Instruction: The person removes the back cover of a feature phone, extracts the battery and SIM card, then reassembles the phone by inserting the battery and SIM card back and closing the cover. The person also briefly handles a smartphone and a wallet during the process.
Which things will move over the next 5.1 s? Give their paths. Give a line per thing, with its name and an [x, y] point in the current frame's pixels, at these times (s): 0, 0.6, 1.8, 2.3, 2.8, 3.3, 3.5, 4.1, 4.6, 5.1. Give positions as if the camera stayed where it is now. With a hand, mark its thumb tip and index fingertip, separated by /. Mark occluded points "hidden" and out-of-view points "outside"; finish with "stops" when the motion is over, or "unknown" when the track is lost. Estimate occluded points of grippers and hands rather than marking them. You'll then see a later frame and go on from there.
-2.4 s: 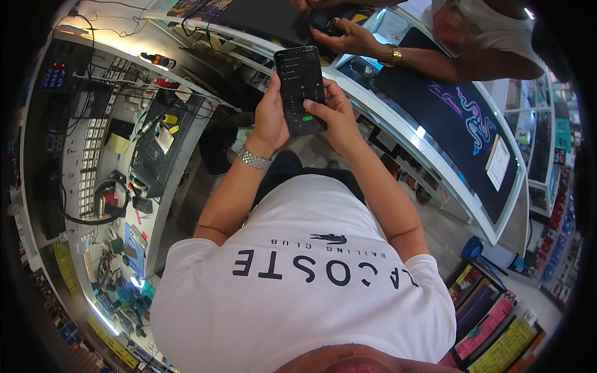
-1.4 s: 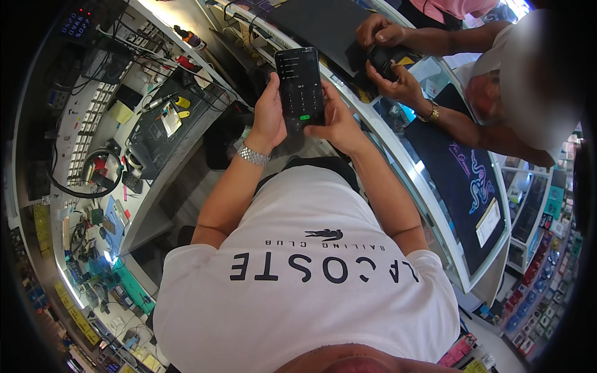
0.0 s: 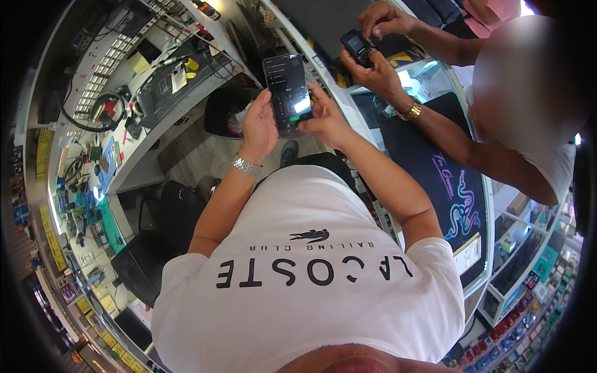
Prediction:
left hand: [263, 92]/[284, 82] [285, 113]/[290, 89] [290, 114]/[294, 90] [289, 114]/[294, 90] [288, 113]/[292, 92] [289, 113]/[292, 90] [288, 112]/[292, 91] [286, 104]/[289, 93] [287, 108]/[290, 93] [288, 115]/[292, 91]
right hand: [300, 129]/[297, 83] [302, 99]/[300, 88] [309, 98]/[303, 89] [308, 90]/[302, 91] [307, 95]/[301, 92] [307, 91]/[301, 92] [306, 93]/[301, 91] [301, 103]/[299, 92] [301, 107]/[298, 93] [297, 105]/[298, 90]

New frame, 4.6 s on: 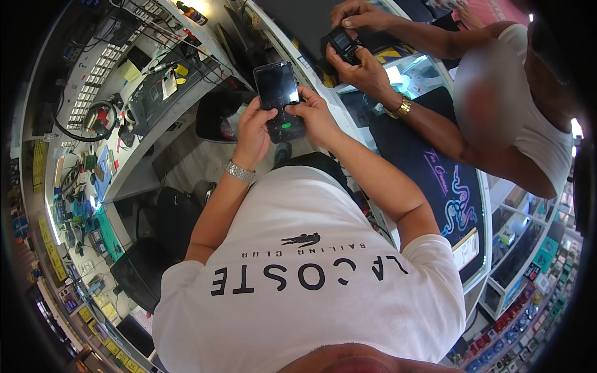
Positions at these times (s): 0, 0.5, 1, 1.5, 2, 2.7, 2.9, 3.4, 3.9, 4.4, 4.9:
black smartphone: [280, 101] [281, 100] [281, 100] [282, 99] [282, 99] [280, 98] [281, 100] [279, 92] [281, 91] [277, 86] [275, 78]
black feature phone: [345, 47] [345, 47] [345, 47] [345, 47] [345, 47] [345, 47] [345, 47] [345, 47] [347, 62] [328, 72] [315, 76]
left hand: [274, 110]/[276, 94] [275, 118]/[278, 92] [275, 118]/[278, 92] [276, 116]/[279, 92] [275, 116]/[278, 93] [273, 113]/[276, 92] [270, 106]/[270, 89] [338, 70]/[329, 63] [355, 61]/[352, 58] [337, 81]/[339, 70] [325, 85]/[328, 74]
right hand: [288, 109]/[285, 94] [283, 106]/[284, 92] [285, 105]/[285, 92] [295, 93]/[288, 92] [292, 97]/[288, 91] [286, 103]/[284, 92] [288, 100]/[286, 91] [299, 92]/[295, 86] [300, 92]/[293, 90] [299, 89]/[289, 91] [303, 84]/[296, 85]

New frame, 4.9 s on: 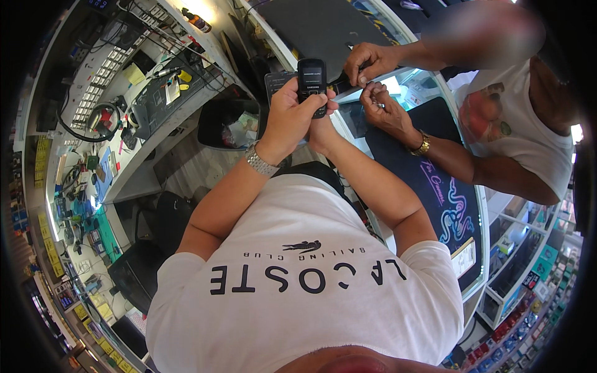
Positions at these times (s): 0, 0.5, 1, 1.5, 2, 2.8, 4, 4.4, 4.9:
black smartphone: [275, 88] [275, 87] [274, 87] [274, 86] [274, 87] [295, 123] [288, 109] stops
black feature phone: [312, 87] [315, 90] [309, 91] [311, 91] [309, 91] [286, 77] [261, 67] [260, 68] [257, 70]
left hand: [322, 96]/[326, 85] [324, 99]/[324, 84] [320, 100]/[320, 83] [322, 101]/[321, 82] [321, 104]/[320, 82] [298, 92]/[295, 71] [274, 69]/[270, 61] [275, 72]/[269, 62] [270, 80]/[265, 62]
right hand: [303, 95]/[295, 95] [302, 97]/[292, 98] [303, 99]/[293, 96] [306, 96]/[292, 95] [301, 99]/[292, 97] [296, 104]/[288, 95] stops

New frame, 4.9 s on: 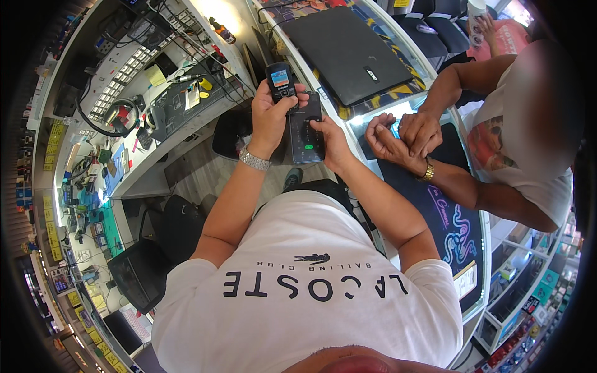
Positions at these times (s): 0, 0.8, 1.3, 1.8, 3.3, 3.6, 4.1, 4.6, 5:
black smartphone: [305, 129] [295, 110] [294, 127] [292, 125] [344, 203] [341, 233] [408, 285] [423, 289] [425, 292]
black feature phone: [283, 87] [341, 100] [385, 176] [422, 200] [429, 205] stops
left hand: [293, 97]/[290, 80] [347, 110]/[349, 94] [395, 197]/[401, 168] [418, 207]/[441, 194] [415, 230]/[432, 212] [402, 195]/[411, 184] [395, 181]/[399, 180] [391, 168]/[386, 168] [396, 171]/[387, 175]
right hand: [312, 122]/[310, 119] [319, 119]/[310, 114] [297, 120]/[296, 120] [289, 141]/[290, 134] [344, 208]/[351, 200] [343, 241]/[350, 234] [409, 293]/[413, 289] [424, 296]/[427, 292] [424, 300]/[428, 297]

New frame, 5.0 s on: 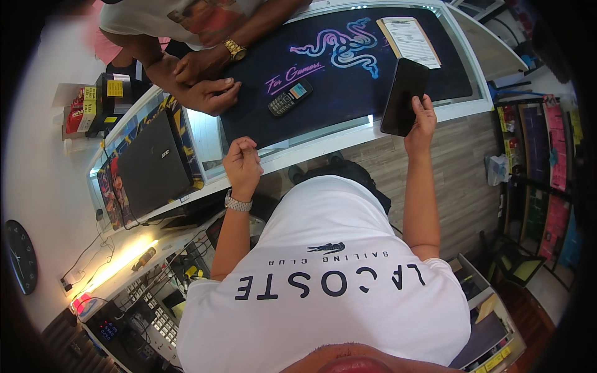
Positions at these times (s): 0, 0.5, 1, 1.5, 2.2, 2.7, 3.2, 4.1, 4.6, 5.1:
left hand: [246, 140]/[255, 145] [251, 142]/[259, 155] [279, 157]/[266, 156] [298, 147]/[292, 129] [271, 135]/[273, 140] [275, 133]/[270, 149] [277, 136]/[274, 147] [280, 114]/[267, 122] [280, 113]/[262, 131] [281, 113]/[264, 130]

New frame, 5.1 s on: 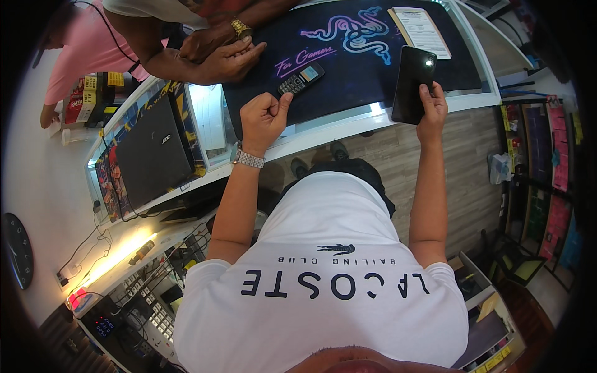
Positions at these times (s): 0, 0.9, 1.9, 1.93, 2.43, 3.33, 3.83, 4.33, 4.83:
black feature phone: [301, 80] [301, 80] [301, 81] [301, 81] [292, 89] [244, 75] [244, 74] [242, 79] [240, 79]
left hand: [292, 96]/[272, 113] [299, 97]/[283, 79] [296, 96]/[282, 77] [296, 96]/[282, 77] [291, 100]/[289, 80] [240, 79]/[241, 72] [241, 78]/[242, 71] [251, 80]/[242, 72] [252, 81]/[243, 73]

